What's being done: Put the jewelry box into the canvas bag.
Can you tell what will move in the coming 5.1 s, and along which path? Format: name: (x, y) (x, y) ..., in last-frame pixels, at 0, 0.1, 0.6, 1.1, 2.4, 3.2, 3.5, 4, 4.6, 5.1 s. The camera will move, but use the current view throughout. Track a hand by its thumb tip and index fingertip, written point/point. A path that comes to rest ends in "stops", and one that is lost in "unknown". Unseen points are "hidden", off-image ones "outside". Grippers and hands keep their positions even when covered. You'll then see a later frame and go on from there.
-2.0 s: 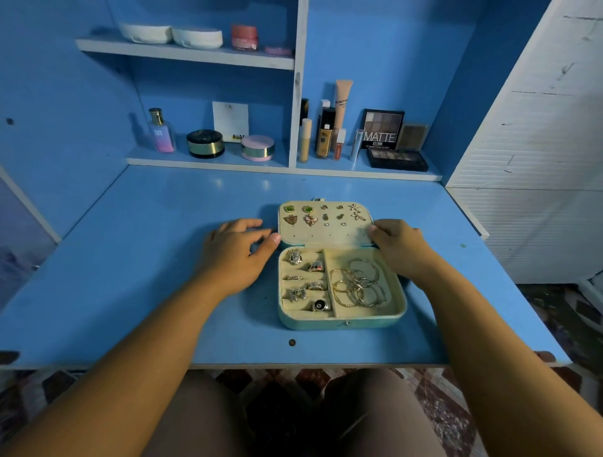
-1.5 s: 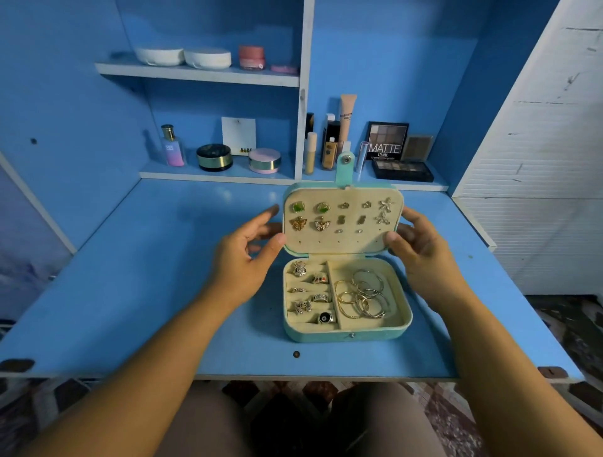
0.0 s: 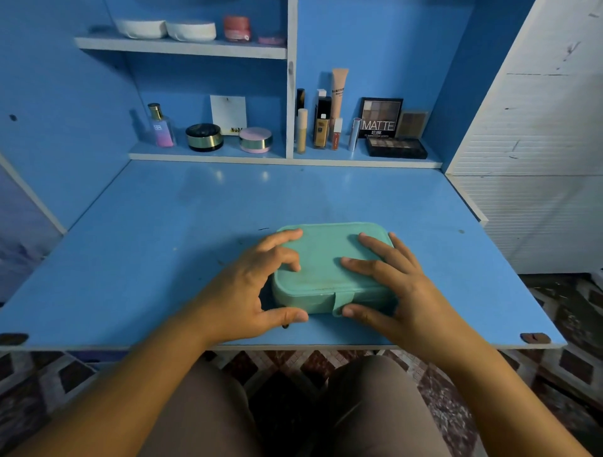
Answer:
teal jewelry box: (334, 268) (333, 267) (333, 265) (301, 223) hidden (303, 223) (303, 223) (303, 223) (302, 223) (309, 192)
beige canvas tote bag: hidden hidden hidden hidden outside outside (259, 70) (269, 107) stops
left hand: (310, 315)/(298, 270) (312, 301)/(298, 267) (307, 302)/(306, 259) (276, 248)/(285, 206) outside (218, 85)/(192, 20) (249, 168)/(234, 126) (247, 196)/(249, 164) (288, 255)/(277, 190) (290, 217)/(273, 158)
right hand: (345, 305)/(342, 257) (344, 305)/(343, 257) (341, 304)/(344, 256) (303, 255)/(307, 209) outside (293, 94)/outside (301, 172)/(346, 84) (327, 181)/(333, 145) (321, 244)/(320, 195) (309, 237)/(327, 168)

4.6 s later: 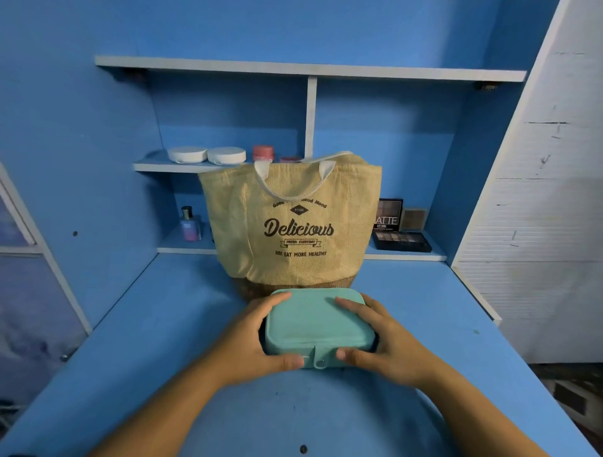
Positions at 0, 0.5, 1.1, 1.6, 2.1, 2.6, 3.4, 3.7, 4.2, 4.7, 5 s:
teal jewelry box: (318, 327) (328, 308) (380, 261) (401, 206) (388, 74) (370, 182) (357, 251) (341, 293) (319, 306) (312, 305) (307, 328)
beige canvas tote bag: (293, 229) (293, 229) (288, 247) (296, 279) (308, 255) (325, 260) (311, 286) (332, 262) (337, 280) (331, 284) (325, 286)
left hand: (305, 364)/(294, 293) (312, 337)/(295, 275) (271, 194)/(250, 155) (272, 247)/(268, 205) (258, 183)/(263, 188) (273, 284)/(266, 260) (262, 256)/(290, 209) (263, 277)/(293, 205) (266, 283)/(307, 224) (262, 289)/(309, 233) (246, 287)/(298, 239)
right hand: (338, 353)/(335, 299) (329, 356)/(344, 288) (376, 304)/(408, 241) (399, 257)/(433, 187) (396, 126)/(427, 68) (382, 226)/(405, 171) (374, 300)/(391, 238) (341, 320)/(363, 261) (325, 331)/(336, 286) (346, 322)/(334, 288) (362, 347)/(357, 328)

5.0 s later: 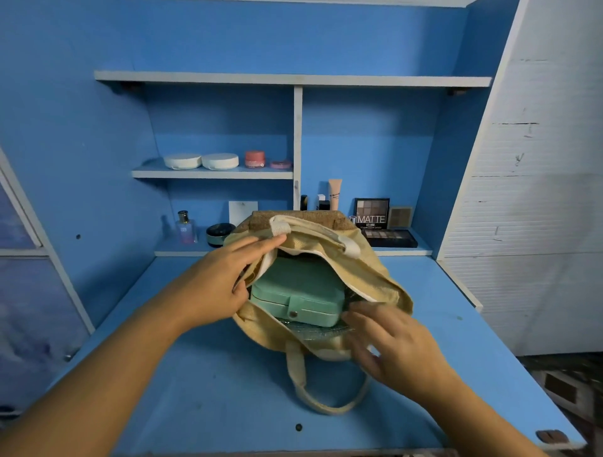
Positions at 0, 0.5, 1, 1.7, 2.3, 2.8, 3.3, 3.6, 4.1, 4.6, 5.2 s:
beige canvas tote bag: (316, 278) (300, 282) (277, 279) (278, 280) (275, 281) (278, 280) (291, 284) (290, 287) (319, 254) (358, 220) (356, 233)
left hand: (242, 280)/(288, 233) (256, 295)/(256, 264) (325, 332)/(324, 311) (323, 319)/(327, 327) (311, 311)/(312, 319) (315, 316)/(316, 324) (199, 316)/(192, 321) (199, 345)/(207, 321) (223, 271)/(233, 227) (288, 191)/(280, 156) (338, 286)/(325, 231)
right hand: (350, 331)/(346, 314) (361, 332)/(355, 277) (338, 332)/(330, 267) (334, 344)/(332, 290) (332, 322)/(335, 318) (335, 322)/(341, 323) (375, 330)/(380, 321) (379, 357)/(368, 303) (409, 277)/(419, 235) (447, 179)/(464, 150) (369, 287)/(384, 232)

